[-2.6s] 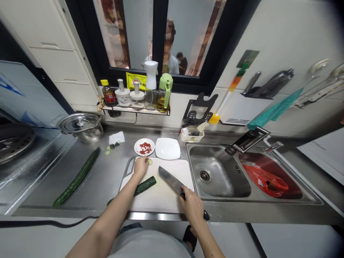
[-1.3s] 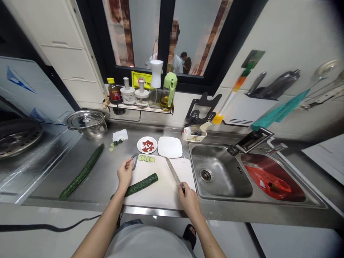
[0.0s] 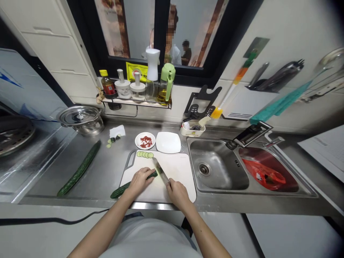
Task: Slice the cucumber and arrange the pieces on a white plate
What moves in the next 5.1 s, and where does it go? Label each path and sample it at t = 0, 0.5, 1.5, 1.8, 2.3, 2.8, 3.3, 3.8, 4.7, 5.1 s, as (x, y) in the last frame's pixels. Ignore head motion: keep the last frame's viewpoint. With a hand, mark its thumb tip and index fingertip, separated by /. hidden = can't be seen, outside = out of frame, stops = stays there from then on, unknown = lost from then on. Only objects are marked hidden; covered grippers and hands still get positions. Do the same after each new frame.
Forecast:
kitchen knife with black handle: (163, 176) (163, 176) (162, 178) (166, 184) (164, 181) (166, 184) (162, 179) (163, 180) (161, 178) (163, 180)
right hand: (169, 184)/(169, 185) (168, 183)/(168, 185) (169, 187)/(167, 188) (173, 194)/(170, 194) (171, 190)/(169, 190) (173, 194)/(170, 194) (169, 188)/(166, 187) (170, 190)/(168, 190) (166, 185)/(165, 185) (169, 189)/(167, 189)

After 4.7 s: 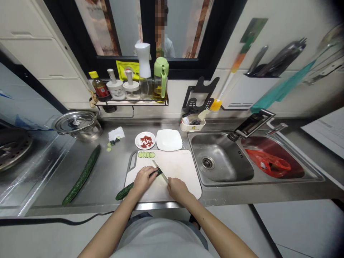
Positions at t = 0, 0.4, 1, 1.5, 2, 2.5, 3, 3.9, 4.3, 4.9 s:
kitchen knife with black handle: (164, 177) (166, 179) (164, 177) (165, 179) (165, 178) (165, 178) (169, 184) (178, 181) (177, 180) (178, 175)
thin cucumber slice: hidden hidden hidden hidden hidden hidden hidden (166, 172) (164, 171) (139, 154)
left hand: (156, 172)/(158, 169) (156, 172)/(158, 169) (156, 172)/(158, 170) (156, 173)/(158, 170) (156, 173)/(158, 170) (156, 173)/(158, 170) (156, 173)/(158, 169) (153, 171)/(155, 167) (160, 177)/(162, 167) (140, 157)/(141, 158)
right hand: (170, 184)/(169, 184) (173, 187)/(171, 187) (170, 183)/(168, 183) (171, 185)/(169, 185) (172, 185)/(169, 185) (171, 185)/(169, 185) (175, 192)/(173, 192) (186, 191)/(182, 180) (184, 190)/(181, 179) (186, 184)/(183, 175)

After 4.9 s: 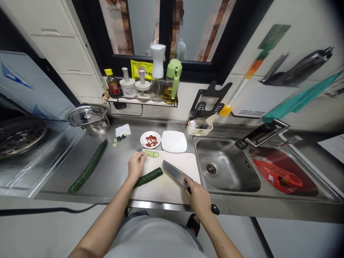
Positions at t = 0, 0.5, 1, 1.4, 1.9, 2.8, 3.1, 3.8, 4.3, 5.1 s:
kitchen knife with black handle: (181, 178) (181, 179) (176, 174) (170, 176) (167, 175) (168, 179) (170, 182) (167, 178) (169, 181) (169, 182)
thin cucumber slice: (144, 153) (116, 144) stops
left hand: (144, 155)/(146, 156) (118, 146)/(115, 144) (148, 163)/(149, 162) (157, 173)/(159, 170) stops
right hand: (188, 188)/(185, 178) (187, 188)/(185, 181) (182, 184)/(181, 184) (175, 184)/(175, 186) (172, 183)/(172, 185) (174, 188)/(173, 188) (177, 190)/(174, 191) (173, 186)/(172, 186) (176, 190)/(174, 190) (175, 191)/(173, 190)

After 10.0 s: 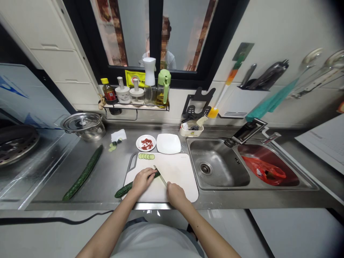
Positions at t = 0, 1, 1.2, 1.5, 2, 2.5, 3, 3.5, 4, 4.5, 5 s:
kitchen knife with black handle: (164, 181) (172, 181) (173, 180) (172, 180) (174, 180) (177, 181) (179, 180) (178, 180) (177, 180) (176, 178) (172, 174)
thin cucumber slice: hidden (164, 171) (164, 170) (163, 170) (164, 172) (156, 159) (153, 156) stops
left hand: (154, 174)/(158, 171) (153, 173)/(155, 169) (152, 173)/(154, 169) (152, 168)/(153, 164) (162, 170)/(164, 168) (154, 160)/(155, 159) (150, 157)/(151, 156) (153, 157)/(153, 157) (151, 156)/(153, 155) (142, 161)/(143, 160) (150, 172)/(151, 171)
right hand: (171, 188)/(168, 188) (179, 193)/(176, 185) (179, 192)/(176, 181) (179, 191)/(176, 180) (181, 191)/(177, 181) (184, 191)/(182, 182) (184, 191)/(182, 182) (184, 191)/(182, 182) (183, 191)/(181, 182) (182, 188)/(179, 182) (177, 183)/(176, 184)

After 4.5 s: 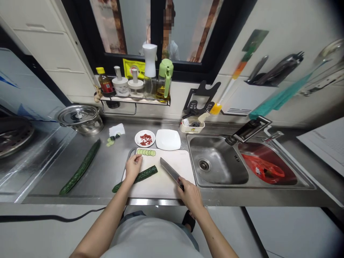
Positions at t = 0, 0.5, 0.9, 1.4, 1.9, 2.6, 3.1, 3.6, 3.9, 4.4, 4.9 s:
kitchen knife with black handle: (175, 175) (171, 171) (167, 172) (162, 173) (162, 173) (162, 173) (162, 175) (165, 179) stops
left hand: (141, 157)/(141, 156) (149, 169)/(150, 167) (152, 168)/(153, 167) (152, 169)/(155, 167) stops
right hand: (180, 186)/(178, 179) (175, 180)/(175, 181) (171, 179)/(171, 180) (167, 180)/(167, 181) (167, 179)/(166, 181) (167, 179)/(166, 180) (168, 182)/(167, 183) (171, 188)/(169, 188) stops

